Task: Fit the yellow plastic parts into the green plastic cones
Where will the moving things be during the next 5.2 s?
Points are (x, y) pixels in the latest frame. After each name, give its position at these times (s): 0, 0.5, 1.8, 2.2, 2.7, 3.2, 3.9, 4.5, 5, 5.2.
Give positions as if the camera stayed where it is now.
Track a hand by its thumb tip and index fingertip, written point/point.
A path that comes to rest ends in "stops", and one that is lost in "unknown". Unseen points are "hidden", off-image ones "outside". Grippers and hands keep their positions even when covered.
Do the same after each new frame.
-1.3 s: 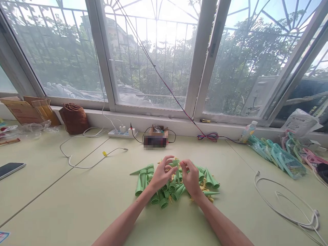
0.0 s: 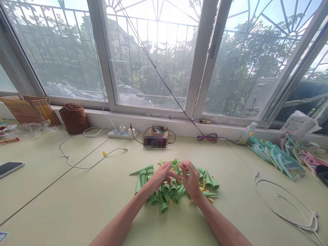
left hand: (174, 162)/(177, 165) (176, 167)/(174, 157) (176, 164)/(177, 164) (178, 170)/(175, 159) (174, 162)/(178, 164) (174, 162)/(177, 162) (176, 172)/(178, 163) (179, 169)/(182, 165) stops

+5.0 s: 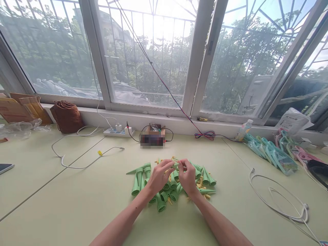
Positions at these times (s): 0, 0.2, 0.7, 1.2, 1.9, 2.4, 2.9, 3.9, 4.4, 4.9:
green plastic cone: (175, 165) (176, 165) (172, 161) (174, 166) (173, 163) (170, 160) (171, 159) (168, 161) (168, 166) (170, 165)
left hand: (175, 169)/(179, 164) (174, 169)/(179, 166) (177, 170)/(175, 170) (177, 170)/(177, 168) (175, 170)/(177, 167) (176, 168)/(175, 170) (174, 165)/(179, 164) (170, 164)/(169, 161) (170, 164)/(170, 167) (168, 161)/(168, 166)
right hand: (179, 161)/(178, 166) (179, 162)/(178, 166) (178, 163)/(177, 169) (178, 162)/(177, 168) (178, 163)/(177, 168) (176, 164)/(175, 168) (170, 169)/(172, 168) (183, 160)/(180, 161) (185, 163)/(179, 165) (181, 165)/(177, 165)

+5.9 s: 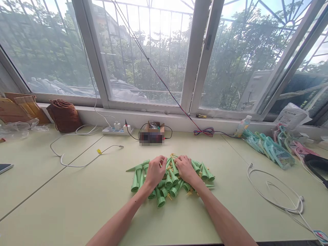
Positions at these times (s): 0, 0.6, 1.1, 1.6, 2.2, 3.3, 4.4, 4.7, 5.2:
small yellow plastic part: hidden hidden (173, 156) (174, 157) (174, 157) (172, 157) (170, 159) stops
right hand: (178, 164)/(175, 165) (178, 160)/(176, 161) (176, 158)/(172, 158) (175, 159)/(174, 160) (175, 159)/(175, 160) (176, 159)/(172, 160) (174, 161)/(171, 164) (172, 162)/(169, 162) (171, 163)/(169, 161)

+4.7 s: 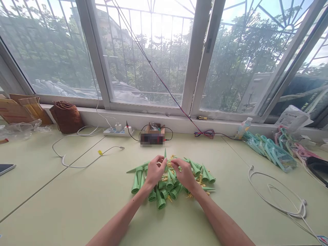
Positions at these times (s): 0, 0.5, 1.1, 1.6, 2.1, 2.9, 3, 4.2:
right hand: (173, 164)/(170, 164) (172, 165)/(169, 162) (172, 164)/(171, 167) (171, 165)/(170, 165) (171, 165)/(170, 164) (171, 165)/(172, 170) stops

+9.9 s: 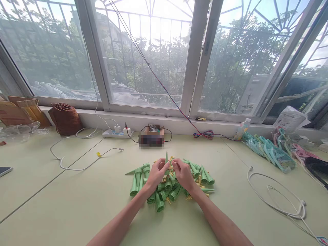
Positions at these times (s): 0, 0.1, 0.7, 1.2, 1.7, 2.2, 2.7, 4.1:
green plastic cone: (167, 159) (167, 158) (167, 159) (168, 159) (171, 160) (161, 161) (155, 157) (153, 160)
left hand: (171, 162)/(171, 163) (171, 162)/(171, 163) (169, 160)/(173, 162) (169, 160)/(172, 165) (171, 162)/(175, 162) (164, 164)/(167, 161) (158, 162)/(159, 160) (164, 167)/(163, 169)
right hand: (174, 163)/(171, 166) (173, 163)/(170, 165) (167, 171)/(168, 166) (166, 171)/(168, 166) (172, 164)/(169, 164) (179, 159)/(182, 169) (181, 158)/(183, 170) (179, 160)/(176, 175)

